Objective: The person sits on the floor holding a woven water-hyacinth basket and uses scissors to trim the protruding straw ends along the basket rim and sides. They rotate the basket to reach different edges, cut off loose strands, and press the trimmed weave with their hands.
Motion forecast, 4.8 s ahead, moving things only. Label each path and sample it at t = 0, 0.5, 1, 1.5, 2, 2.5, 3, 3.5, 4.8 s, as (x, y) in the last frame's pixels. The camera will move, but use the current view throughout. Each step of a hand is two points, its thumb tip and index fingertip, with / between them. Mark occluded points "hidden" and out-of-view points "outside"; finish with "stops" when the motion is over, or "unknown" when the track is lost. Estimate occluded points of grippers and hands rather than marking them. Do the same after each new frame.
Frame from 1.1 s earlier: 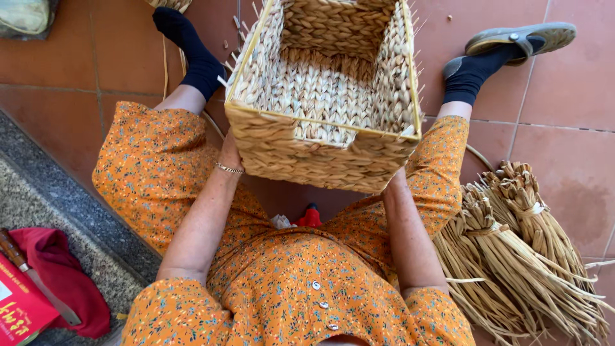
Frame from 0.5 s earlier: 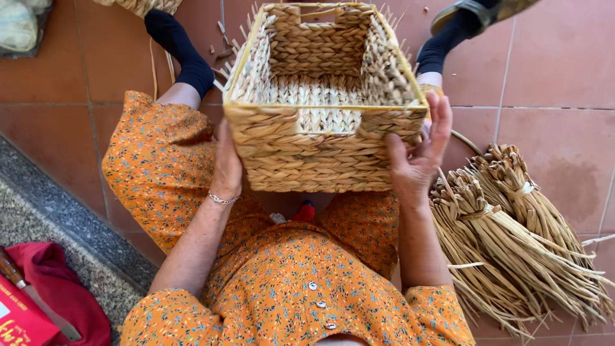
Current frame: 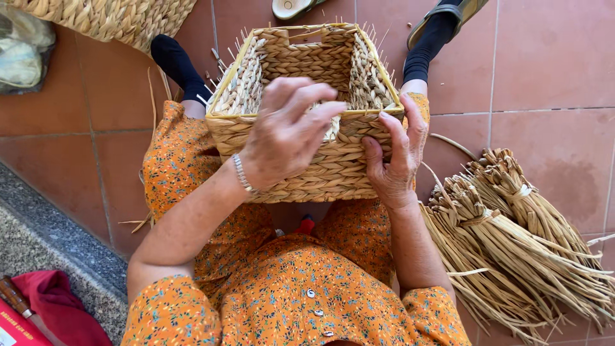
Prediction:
woven water-hyacinth basket: (306, 113) (299, 110) (301, 109) (299, 111) (302, 106) (304, 106) (304, 103) (304, 102) (298, 98)
left hand: (326, 122)/(337, 106) (351, 115)/(361, 98) (359, 113)/(368, 101) (356, 115)/(368, 95) (313, 140)/(324, 121) (307, 158)/(318, 133) (275, 146)/(280, 129) (282, 147)/(287, 123) (234, 103)/(242, 77)
right hand: (368, 134)/(385, 113) (362, 129)/(372, 107) (363, 130)/(381, 113) (361, 132)/(391, 113) (343, 149)/(333, 143) (340, 149)/(331, 141) (339, 149)/(329, 140) (306, 156)/(297, 137) (309, 142)/(311, 131)

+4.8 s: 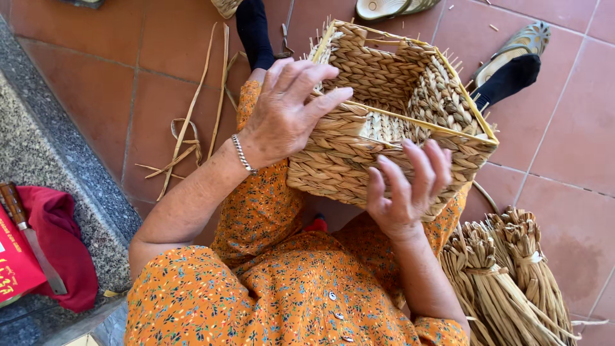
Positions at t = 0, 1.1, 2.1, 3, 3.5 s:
woven water-hyacinth basket: (386, 121) (387, 111) (361, 124) (359, 133) (350, 144)
left hand: (321, 104)/(344, 85) (296, 109)/(298, 93) (261, 99)/(247, 79) (280, 114)/(261, 89) (421, 136)/(443, 130)
right hand: (376, 164)/(385, 156) (337, 124)/(340, 97) (525, 91)/(514, 108) (467, 153)/(463, 150) (448, 156)/(460, 138)

